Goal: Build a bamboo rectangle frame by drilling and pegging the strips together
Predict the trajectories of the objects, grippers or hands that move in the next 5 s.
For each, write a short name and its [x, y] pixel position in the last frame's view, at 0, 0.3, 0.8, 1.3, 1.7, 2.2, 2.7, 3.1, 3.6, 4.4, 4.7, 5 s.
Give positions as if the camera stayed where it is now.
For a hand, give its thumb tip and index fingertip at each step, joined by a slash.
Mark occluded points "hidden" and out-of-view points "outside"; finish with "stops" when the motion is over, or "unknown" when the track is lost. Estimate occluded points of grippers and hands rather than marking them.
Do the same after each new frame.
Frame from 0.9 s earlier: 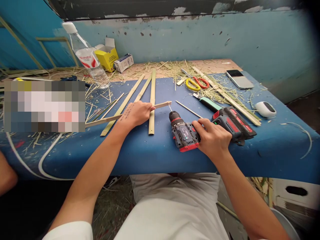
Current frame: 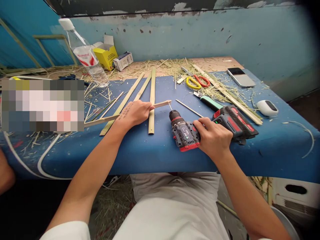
red and black cordless drill: [209, 129] [209, 127] [208, 129] [202, 130] [202, 127] [207, 126] stops
left hand: [152, 107]/[149, 111] [151, 108]/[150, 110] [149, 101]/[145, 107] [149, 102]/[146, 108] [150, 102]/[147, 108] [150, 105]/[149, 108] [149, 105]/[148, 108] [150, 104]/[147, 109] [151, 104]/[148, 109] [148, 103]/[147, 108] [153, 103]/[147, 108] [153, 109]/[149, 110]
right hand: [198, 127]/[194, 123] [197, 126]/[194, 121] [197, 128]/[193, 128] [195, 129]/[185, 126] [193, 127]/[190, 119] [194, 127]/[192, 121] stops

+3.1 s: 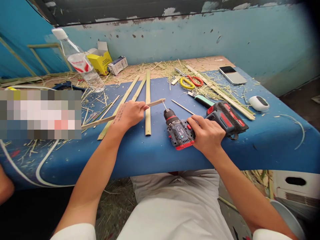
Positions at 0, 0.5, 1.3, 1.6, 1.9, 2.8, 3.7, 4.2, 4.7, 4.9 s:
red and black cordless drill: [202, 125] [202, 125] [202, 125] [203, 125] [202, 125] [208, 97] [206, 97] [207, 97] [206, 99] [212, 103]
long flat bamboo strip: [113, 118] [113, 117] [112, 118] [112, 116] [113, 123] [107, 125] stops
left hand: [146, 106]/[144, 111] [147, 106]/[144, 111] [144, 105]/[143, 110] [148, 105]/[143, 110] [149, 111]/[146, 112] [147, 112]/[144, 116] stops
right hand: [191, 126]/[188, 120] [191, 125]/[188, 120] [191, 125]/[188, 121] [193, 125]/[189, 120] [190, 124]/[188, 120] [190, 105]/[195, 104] [189, 105]/[193, 103] [189, 106]/[195, 104] [188, 108]/[190, 103] [193, 109]/[192, 101]

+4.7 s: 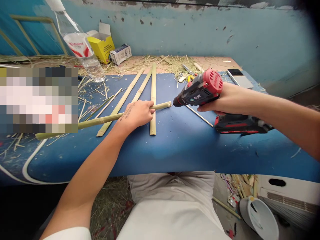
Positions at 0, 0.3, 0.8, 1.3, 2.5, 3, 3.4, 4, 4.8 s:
red and black cordless drill: [220, 102] [226, 107] stops

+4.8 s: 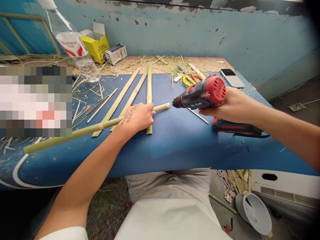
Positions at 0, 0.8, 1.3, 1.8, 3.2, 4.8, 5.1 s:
red and black cordless drill: [219, 105] [220, 106] [220, 106] [221, 105] hidden [194, 76] [178, 101]
long flat bamboo strip: [103, 125] [103, 126] [103, 126] [103, 126] [101, 132] [102, 139] [95, 136]
left hand: [153, 113]/[149, 115] [153, 113]/[150, 115] [153, 113]/[150, 115] [153, 113]/[150, 115] [153, 115]/[151, 116] [149, 108]/[145, 111] [147, 113]/[142, 118]

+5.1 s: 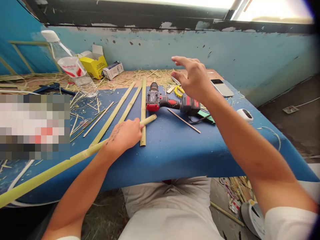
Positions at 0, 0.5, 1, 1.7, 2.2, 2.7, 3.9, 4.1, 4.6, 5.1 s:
long flat bamboo strip: [90, 151] [103, 157] [107, 160] [106, 169] [114, 162] [111, 163] [108, 167] [110, 167] [110, 167] [109, 177]
green-handled utility knife: [206, 116] [207, 117] [216, 127] [186, 156] [189, 164] [185, 159] [186, 158] [187, 160] [188, 162] [184, 163]
left hand: [141, 126]/[137, 130] [148, 133]/[141, 136] [150, 138]/[142, 139] [153, 151]/[147, 148] [156, 151]/[163, 145] [155, 150]/[162, 145] [157, 151]/[162, 148] [154, 149]/[161, 147] [154, 149]/[161, 148] [160, 152]/[161, 149]
right hand: [172, 76]/[173, 63] [207, 108]/[203, 109] [208, 138]/[211, 125] [189, 165]/[187, 146] [191, 172]/[189, 154] [187, 167]/[186, 151] [187, 167]/[186, 151] [188, 168]/[186, 151] [188, 169]/[187, 152] [185, 169]/[184, 151]

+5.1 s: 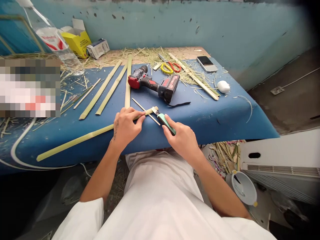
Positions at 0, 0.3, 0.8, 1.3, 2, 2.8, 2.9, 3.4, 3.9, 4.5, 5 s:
long flat bamboo strip: [99, 132] [101, 131] [113, 146] [115, 167] [132, 165] [129, 168] [129, 170] [133, 170] [135, 167] stops
green-handled utility knife: [165, 122] [167, 124] [162, 129] [159, 137] [160, 136] [163, 137] [162, 137] [170, 132] [164, 134] [163, 137] [167, 136]
thin bamboo dowel: [146, 111] [146, 111] [146, 111] [146, 111] [146, 111] [146, 111] [146, 111] [152, 110] [156, 107] stops
left hand: [144, 115]/[145, 114] [148, 111]/[144, 112] [144, 121]/[142, 124] [145, 132]/[146, 141] [148, 134]/[150, 143] [146, 133]/[145, 146] [147, 133]/[145, 146] [147, 132]/[146, 145] stops
right hand: [165, 126]/[166, 114] [168, 127]/[168, 116] [165, 135]/[164, 121] [161, 144]/[161, 131] [161, 143]/[160, 131] [164, 141]/[163, 130] [162, 142]/[163, 130] [171, 138]/[173, 126] [165, 140]/[164, 129] [163, 142]/[164, 130] [169, 143]/[168, 131]

